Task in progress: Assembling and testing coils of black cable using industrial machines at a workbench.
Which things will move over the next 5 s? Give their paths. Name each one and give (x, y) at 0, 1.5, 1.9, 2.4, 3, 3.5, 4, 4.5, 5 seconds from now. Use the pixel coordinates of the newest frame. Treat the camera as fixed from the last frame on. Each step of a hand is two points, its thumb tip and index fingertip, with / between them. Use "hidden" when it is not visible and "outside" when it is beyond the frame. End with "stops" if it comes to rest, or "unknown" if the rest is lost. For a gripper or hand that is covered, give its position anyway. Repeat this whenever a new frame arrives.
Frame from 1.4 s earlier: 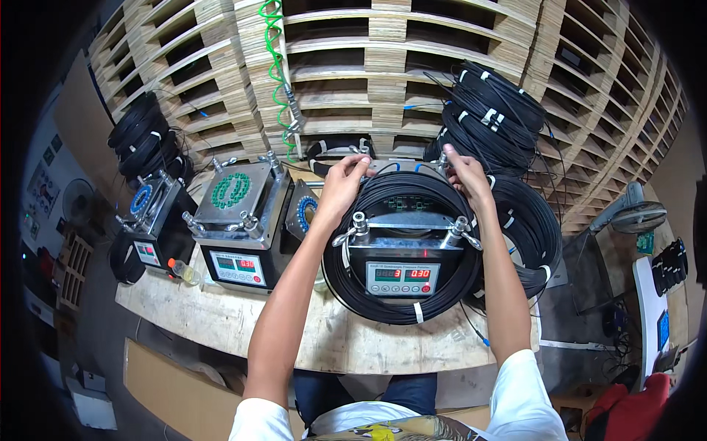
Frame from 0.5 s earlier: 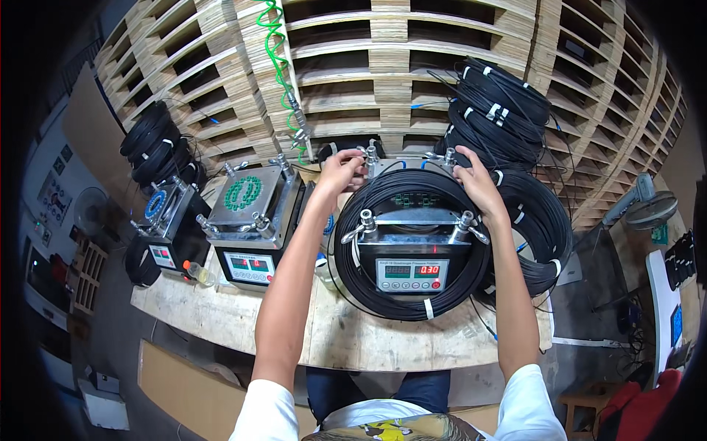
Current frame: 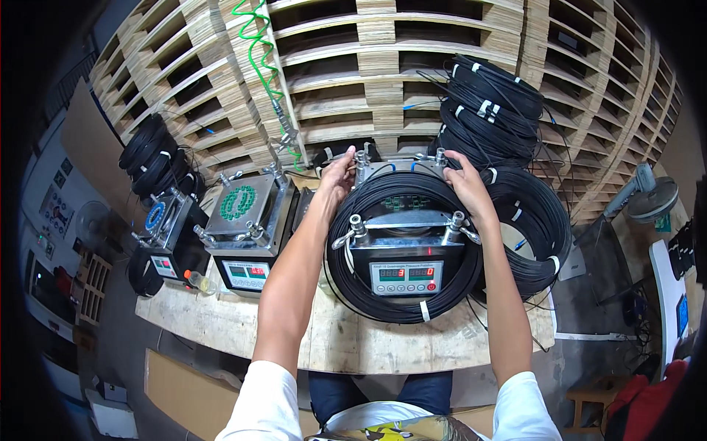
left hand: (350, 148)/(355, 158) (358, 238)/(349, 232) (344, 231)/(343, 234) (346, 243)/(350, 238) (399, 243)/(386, 241) (388, 231)/(346, 198) (388, 232)/(352, 197) stops
right hand: (446, 171)/(445, 155) (456, 157)/(456, 151) (465, 174)/(465, 166) (476, 190)/(471, 179) (477, 196)/(473, 181) (497, 215)/(497, 222) (472, 245)/(498, 227) (449, 251)/(457, 244) (426, 231)/(440, 232)

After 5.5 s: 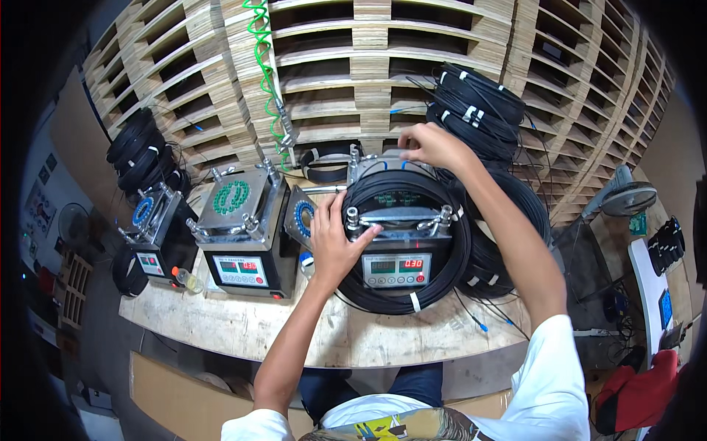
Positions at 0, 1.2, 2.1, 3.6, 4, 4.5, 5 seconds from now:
black cable coil with white ties: (398, 240) (398, 240) (398, 240) (394, 245) (395, 243) (393, 237) (390, 285)
left hand: (378, 228)/(343, 194) (381, 171)/(376, 167) (381, 152)/(377, 155) (390, 192)/(399, 171) (387, 190)/(397, 165) (380, 187)/(400, 159) (365, 236)/(385, 198)
right hand: (401, 157)/(405, 147) (409, 169)/(415, 163) (412, 166)/(412, 162) (421, 196)/(406, 162) (419, 188)/(403, 159) (426, 188)/(401, 153) (436, 236)/(404, 190)

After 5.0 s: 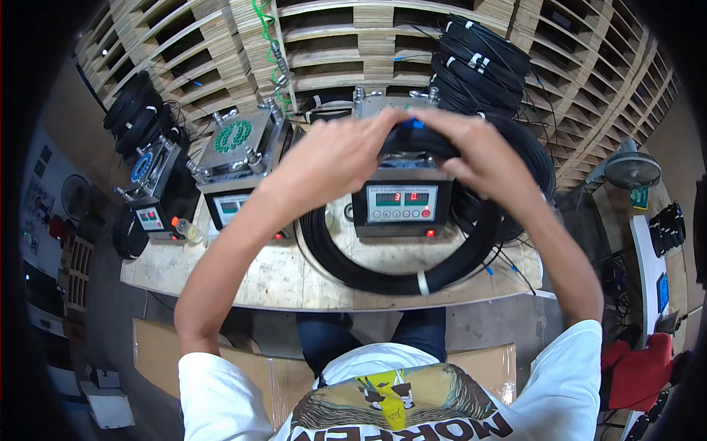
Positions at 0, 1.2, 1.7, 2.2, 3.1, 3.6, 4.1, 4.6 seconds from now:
black cable coil with white ties: (400, 209) (382, 303) stops
square metal fixture plate with green connectors: (394, 110) (394, 110) (394, 110) (404, 120) (392, 82) (378, 88) (365, 79) (368, 80)
metal air gun with green hose: (279, 68) (279, 68) (279, 68) (279, 68) (279, 68) (279, 68) (279, 68) (297, 73)
left hand: (375, 157)/(397, 118) (370, 255)/(369, 238) (368, 244)/(361, 229) (370, 129)/(362, 125) (361, 117)/(365, 102) (358, 124)/(358, 118) (356, 118)/(357, 121) (315, 99)/(323, 88)
right hand: (448, 161)/(417, 110) (394, 254)/(395, 240) (400, 245)/(402, 228) (430, 112)/(433, 120) (421, 62)/(425, 71) (400, 55)/(408, 69) (405, 74)/(394, 58) (423, 87)/(410, 70)

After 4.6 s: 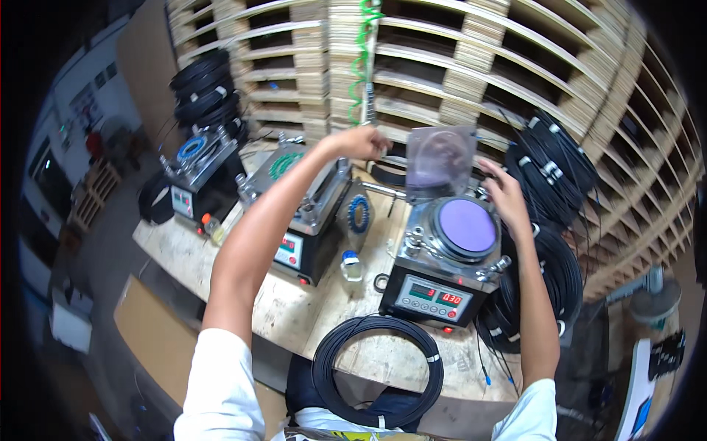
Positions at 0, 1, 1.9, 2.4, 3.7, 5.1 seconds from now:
metal air gun with green hose: (370, 123) (370, 118) (527, 220) (527, 251) (561, 220) (572, 240)
purple polishing film disc: (467, 225) (467, 225) (467, 225) (467, 225) (467, 225) (457, 182)
left hand: (379, 158)/(391, 148) (358, 81)/(375, 73) (410, 192)/(410, 180) (412, 189)/(411, 182) (413, 188)/(411, 183) (463, 214)/(483, 204)
right hand: (487, 182)/(480, 161) (499, 195)/(488, 181) (495, 232)/(492, 212) (497, 251)/(489, 233) (535, 219)/(530, 206) (548, 242)/(542, 226)

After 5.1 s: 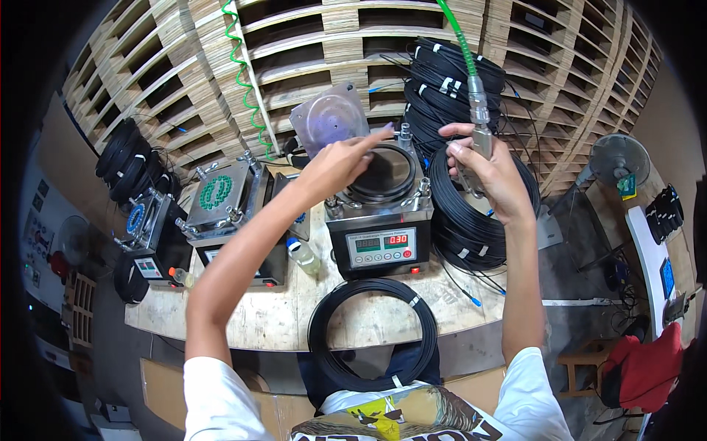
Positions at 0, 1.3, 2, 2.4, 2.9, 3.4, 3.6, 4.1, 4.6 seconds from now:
metal air gun with green hose: (479, 135) (474, 122) (377, 144) (178, 146) (230, 107) (244, 115) (242, 129) stops
purple polishing film disc: (351, 135) (383, 167) (373, 170) stops
left hand: (371, 160)/(386, 142) (376, 189)/(389, 173) (386, 136)/(400, 116) (264, 76)/(273, 78) (247, 85)/(242, 87) (257, 96)/(249, 91) (256, 106)/(251, 93) (311, 265)/(288, 246) (313, 270)/(306, 271)
right hand: (452, 146)/(443, 135) (450, 132)/(442, 117) (386, 165)/(377, 167) (408, 157)/(401, 155) (433, 173)/(427, 173) (437, 176)/(430, 178) (438, 173)/(429, 174) (434, 166)/(426, 164) (434, 169)/(426, 168)

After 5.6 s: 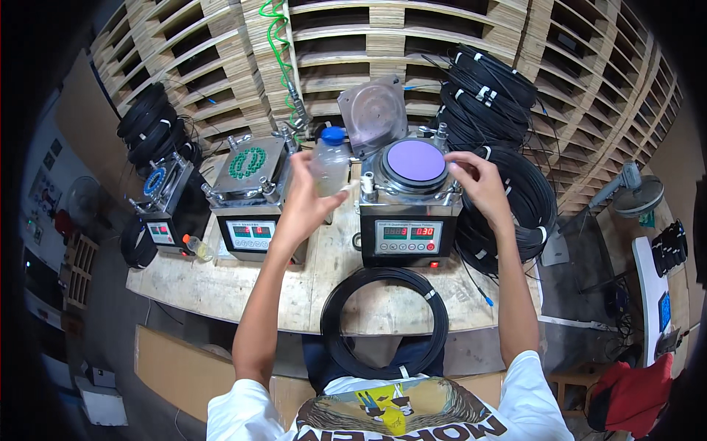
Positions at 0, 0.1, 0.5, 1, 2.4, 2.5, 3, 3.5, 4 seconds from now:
clear plastic bottle with blue cap: (330, 162) (357, 157) (405, 159) (443, 149) (434, 134) (447, 142) (443, 161) (459, 147) (413, 166)
left hand: (345, 192)/(314, 158) (371, 192)/(335, 148) (371, 220)/(357, 151) (341, 173)/(335, 178) (353, 124)/(350, 129) (350, 124)/(348, 130) (346, 183)/(342, 171) (329, 223)/(324, 209) (398, 200)/(385, 170)
right hand: (451, 168)/(445, 161) (419, 176)/(414, 155) (408, 172)/(415, 143) (456, 167)/(440, 133) (448, 132)/(433, 125) (465, 146)/(442, 134) (460, 172)/(438, 143) (460, 170)/(456, 133) (412, 178)/(427, 143)

